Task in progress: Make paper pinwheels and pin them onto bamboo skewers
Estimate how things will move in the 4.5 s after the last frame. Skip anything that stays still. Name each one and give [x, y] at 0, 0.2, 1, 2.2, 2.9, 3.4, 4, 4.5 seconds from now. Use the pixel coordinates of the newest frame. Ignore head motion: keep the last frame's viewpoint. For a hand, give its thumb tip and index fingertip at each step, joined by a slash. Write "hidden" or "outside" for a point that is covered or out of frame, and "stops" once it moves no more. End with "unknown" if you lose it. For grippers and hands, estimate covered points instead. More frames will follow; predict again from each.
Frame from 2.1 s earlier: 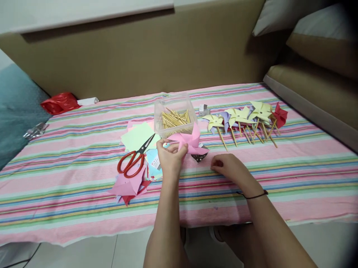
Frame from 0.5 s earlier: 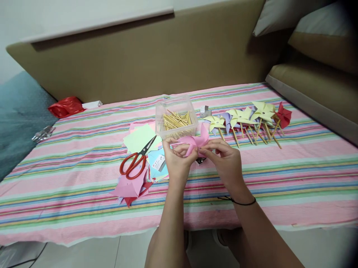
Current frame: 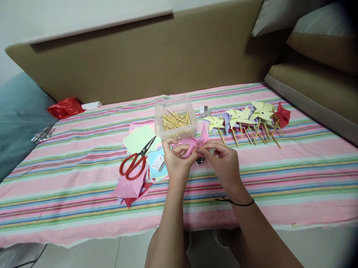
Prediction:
pink paper pinwheel: [196, 146] [196, 146] [198, 145] [200, 152] [200, 150] [200, 150] [161, 146] [156, 151]
left hand: [198, 149]/[178, 145] [197, 149]/[177, 145] [199, 149]/[177, 144] [200, 153]/[181, 147] [200, 151]/[181, 142] [203, 154]/[186, 142] [159, 146]/[150, 144] [150, 149]/[144, 147]
right hand: [200, 148]/[200, 151] [200, 149]/[201, 150] [201, 150]/[222, 124] [203, 151]/[220, 124] [202, 151]/[220, 125] [201, 151]/[215, 130] [198, 127]/[197, 125] unknown

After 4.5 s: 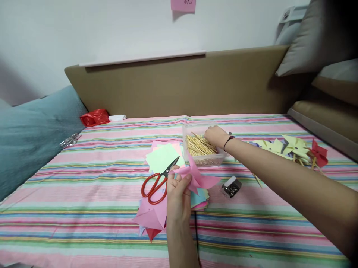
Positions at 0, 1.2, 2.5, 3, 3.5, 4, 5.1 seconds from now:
pink paper pinwheel: [194, 175] [218, 182] [240, 184] [242, 186] [244, 190] stops
bamboo skewer: hidden [243, 175] [252, 184] [254, 186] [257, 187] stops
left hand: [190, 173]/[179, 168] [216, 175]/[202, 163] [240, 179]/[216, 162] [241, 181]/[216, 166] [242, 182]/[215, 169] stops

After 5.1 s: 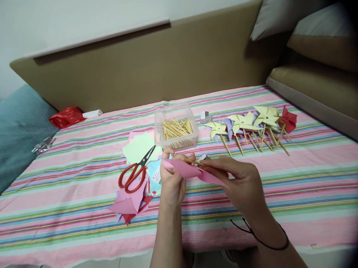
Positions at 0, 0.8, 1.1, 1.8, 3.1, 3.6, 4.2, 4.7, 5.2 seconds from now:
pink paper pinwheel: [194, 171] [194, 169] [193, 169] [187, 177] [183, 149] [185, 147] [187, 146] [187, 150] [192, 141]
metal thumbtack: hidden hidden hidden hidden [183, 148] [185, 146] [187, 146] [187, 149] [191, 141]
bamboo skewer: [207, 168] [207, 167] [206, 167] [198, 170] [196, 168] [196, 171] [199, 167] [200, 168] [200, 162]
left hand: [188, 166]/[172, 154] [189, 164]/[171, 153] [186, 164]/[170, 153] [178, 169]/[166, 152] [177, 151]/[171, 152] [187, 154]/[179, 153] [174, 150]/[177, 151] [180, 152]/[179, 152] [202, 159]/[198, 157]
right hand: [206, 167]/[200, 164] [205, 166]/[198, 162] [203, 167]/[195, 162] [202, 171]/[194, 168] [200, 178]/[200, 178] [197, 179]/[197, 179] [201, 177]/[201, 176] [204, 178]/[204, 178] [202, 174]/[201, 174]

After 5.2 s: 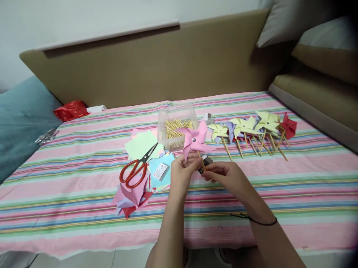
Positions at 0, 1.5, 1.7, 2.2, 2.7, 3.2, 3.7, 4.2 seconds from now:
pink paper pinwheel: [194, 140] [253, 121] stops
metal thumbtack: [194, 140] [253, 121] stops
bamboo skewer: [201, 161] [262, 139] stops
blue paper square with slits: [161, 170] [161, 170] [161, 170] [161, 170] [157, 174] [155, 168] [168, 159] [182, 153]
small white labeled box: [161, 171] [161, 171] [161, 171] [161, 171] [138, 170] [134, 171] [160, 171] [164, 166]
left hand: [204, 158]/[199, 156] [151, 154]/[149, 155] [159, 162]/[154, 160] [168, 171]/[164, 172] [142, 163]/[145, 168] [138, 164]/[141, 168] [164, 168]/[162, 173] [167, 168]/[160, 168]
right hand: [203, 173]/[201, 173] [273, 147]/[277, 145] [248, 147]/[248, 145] [172, 182]/[168, 179] [170, 182]/[172, 182] [176, 170]/[174, 173] [185, 162]/[186, 163] [196, 160]/[198, 159]

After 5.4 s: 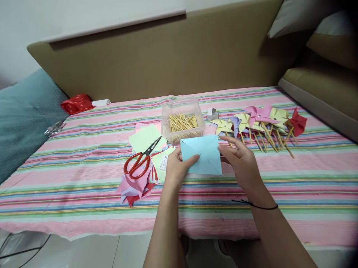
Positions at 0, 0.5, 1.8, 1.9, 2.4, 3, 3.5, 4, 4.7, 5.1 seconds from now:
blue paper square with slits: [201, 155] [202, 157] [204, 159] [205, 159] [206, 158] [206, 159] [207, 162] stops
left hand: [202, 155]/[195, 149] [202, 153]/[200, 152] [204, 157]/[197, 152] [205, 158]/[198, 153] [207, 158]/[200, 151] [198, 152]/[192, 147] [202, 150]/[204, 153] [207, 157]/[200, 150] [205, 154]/[203, 155] [205, 153]/[199, 149]
right hand: [220, 146]/[219, 139] [216, 151]/[217, 149] [208, 155]/[214, 143] [208, 155]/[215, 143] [210, 155]/[218, 141] [210, 155]/[218, 142] [209, 156]/[217, 143] stops

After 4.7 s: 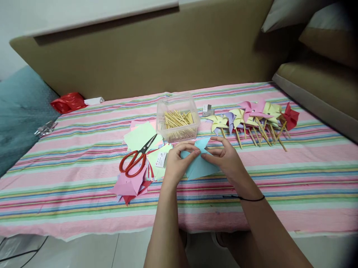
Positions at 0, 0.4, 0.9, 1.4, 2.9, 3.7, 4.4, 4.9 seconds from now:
left hand: [200, 150]/[198, 151] [200, 149]/[194, 146] [204, 155]/[197, 149] [198, 149]/[192, 147] [199, 150]/[181, 139] [200, 151]/[183, 139] [202, 152]/[184, 139] [202, 157]/[187, 142]

